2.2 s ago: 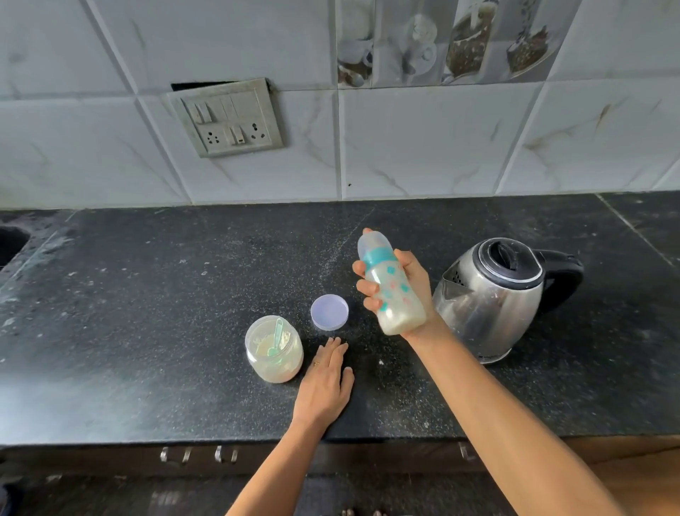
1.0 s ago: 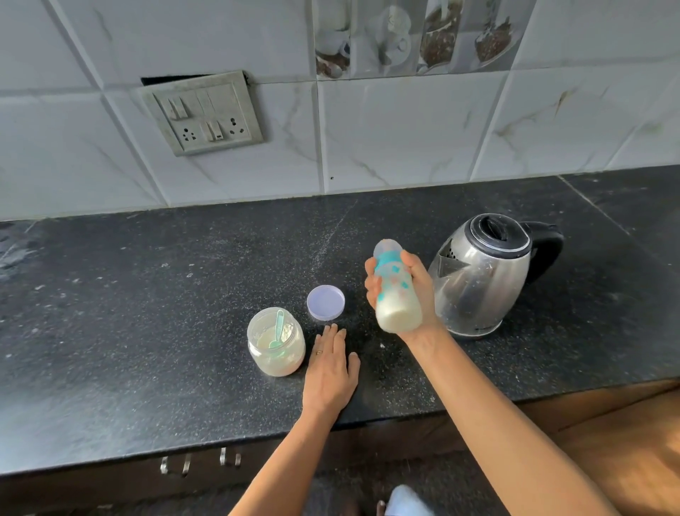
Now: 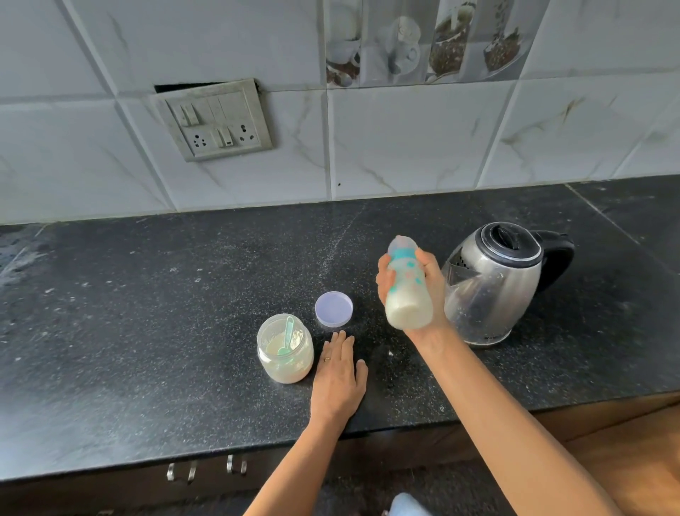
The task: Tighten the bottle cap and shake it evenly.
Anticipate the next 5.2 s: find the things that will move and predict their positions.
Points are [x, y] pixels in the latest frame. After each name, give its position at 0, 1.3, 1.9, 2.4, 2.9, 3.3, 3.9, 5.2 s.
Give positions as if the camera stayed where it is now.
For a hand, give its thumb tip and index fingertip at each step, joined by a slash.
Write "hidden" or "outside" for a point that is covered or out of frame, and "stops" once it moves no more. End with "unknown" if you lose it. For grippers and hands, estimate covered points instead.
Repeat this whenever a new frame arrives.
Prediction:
baby bottle with teal collar and clear cap: [407, 284] [401, 302] [397, 302] [401, 301] [405, 300] [403, 297] [399, 291] [401, 290]
right hand: [410, 254]/[386, 253] [394, 264]/[383, 261] [394, 264]/[391, 250] [399, 264]/[399, 249] [405, 265]/[402, 252] [404, 266]/[408, 249] [398, 260]/[391, 253] [407, 249]/[388, 246]

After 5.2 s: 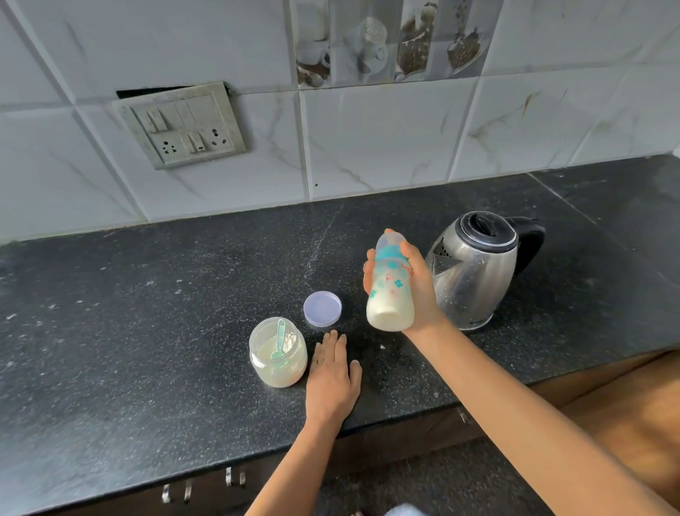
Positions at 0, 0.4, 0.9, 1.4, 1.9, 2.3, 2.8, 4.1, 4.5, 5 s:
baby bottle with teal collar and clear cap: [390, 283] [389, 284] [384, 282] [378, 291] [386, 283] [379, 270] [388, 262] [397, 265] [404, 295] [398, 289]
right hand: [393, 242]/[374, 241] [395, 245]/[368, 255] [385, 240]/[363, 248] [379, 250]/[360, 253] [381, 241]/[352, 249] [392, 238]/[368, 243] [403, 233]/[376, 233] [407, 234]/[367, 236] [393, 240]/[367, 238] [387, 251]/[362, 255]

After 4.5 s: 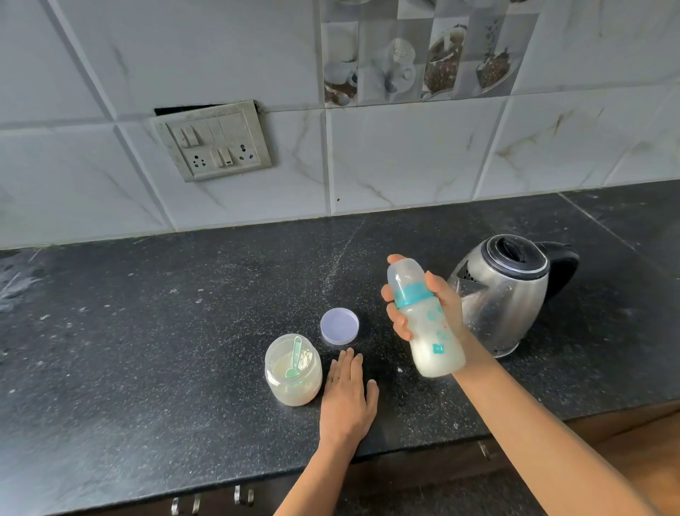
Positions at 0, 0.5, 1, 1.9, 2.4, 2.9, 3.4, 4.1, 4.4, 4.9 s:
baby bottle with teal collar and clear cap: [425, 319] [418, 312] [415, 306] [423, 306] [417, 301] [412, 301] [417, 308] [407, 307] [411, 297] [423, 288]
left hand: [369, 381]/[360, 363] [371, 380]/[359, 361] [371, 379]/[359, 361] [370, 379]/[358, 361] [370, 379]/[359, 360] [370, 378]/[359, 358] [371, 379]/[353, 349] stops
right hand: [415, 262]/[388, 258] [408, 273]/[382, 274] [426, 273]/[394, 276] [420, 271]/[390, 271] [423, 270]/[395, 273] [422, 266]/[393, 266] [415, 267]/[392, 268] [416, 270]/[393, 276] [423, 267]/[398, 265] [416, 254]/[386, 258]

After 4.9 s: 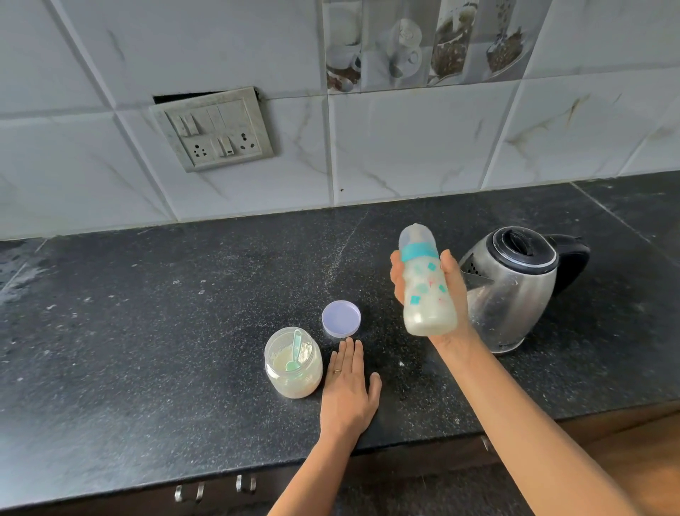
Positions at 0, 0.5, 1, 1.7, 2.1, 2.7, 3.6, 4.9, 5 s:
baby bottle with teal collar and clear cap: [425, 282] [432, 290] [418, 286] [425, 313] [408, 293] [410, 289] [436, 288] [427, 290] [426, 284]
right hand: [419, 247]/[387, 251] [423, 248]/[394, 243] [427, 259]/[394, 251] [419, 265]/[397, 262] [420, 256]/[395, 260] [421, 257]/[384, 256] [420, 250]/[390, 252] [429, 256]/[389, 260] [440, 259]/[399, 259]

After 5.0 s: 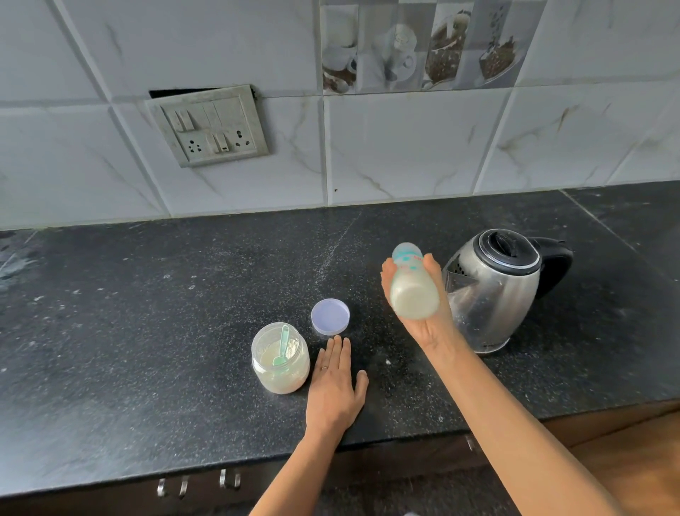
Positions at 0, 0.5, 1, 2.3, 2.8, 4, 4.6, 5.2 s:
baby bottle with teal collar and clear cap: [412, 282] [409, 292] [402, 292] [385, 311] [379, 314] [414, 291] [426, 278] [423, 276]
right hand: [425, 258]/[387, 258] [431, 271]/[386, 266] [420, 271]/[387, 264] [375, 293]/[393, 248] [371, 295]/[388, 253] [418, 259]/[436, 240] [429, 249]/[446, 231] [427, 248]/[445, 227]

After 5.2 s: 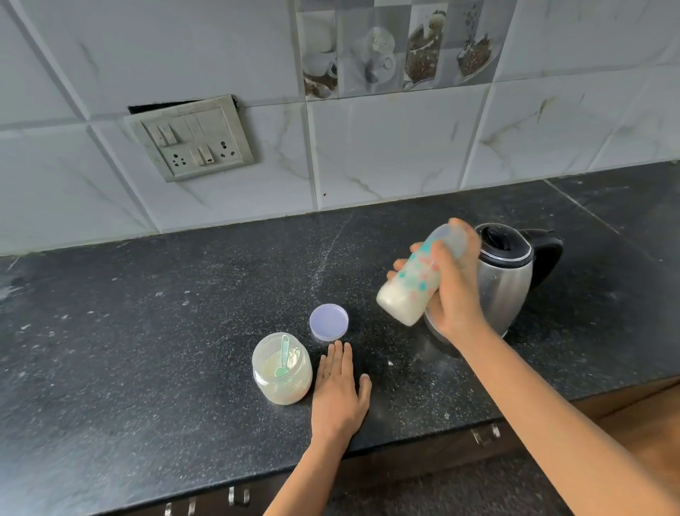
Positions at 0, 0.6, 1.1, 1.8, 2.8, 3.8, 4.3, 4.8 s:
baby bottle with teal collar and clear cap: [420, 276] [418, 282] [401, 327] [407, 284] [398, 271] [382, 314] [397, 290] [372, 321]
right hand: [422, 248]/[438, 226] [417, 251]/[429, 230] [392, 297]/[398, 259] [407, 252]/[419, 228] [395, 246]/[408, 225] [377, 285]/[388, 253] [399, 258]/[408, 243] [356, 298]/[356, 260]

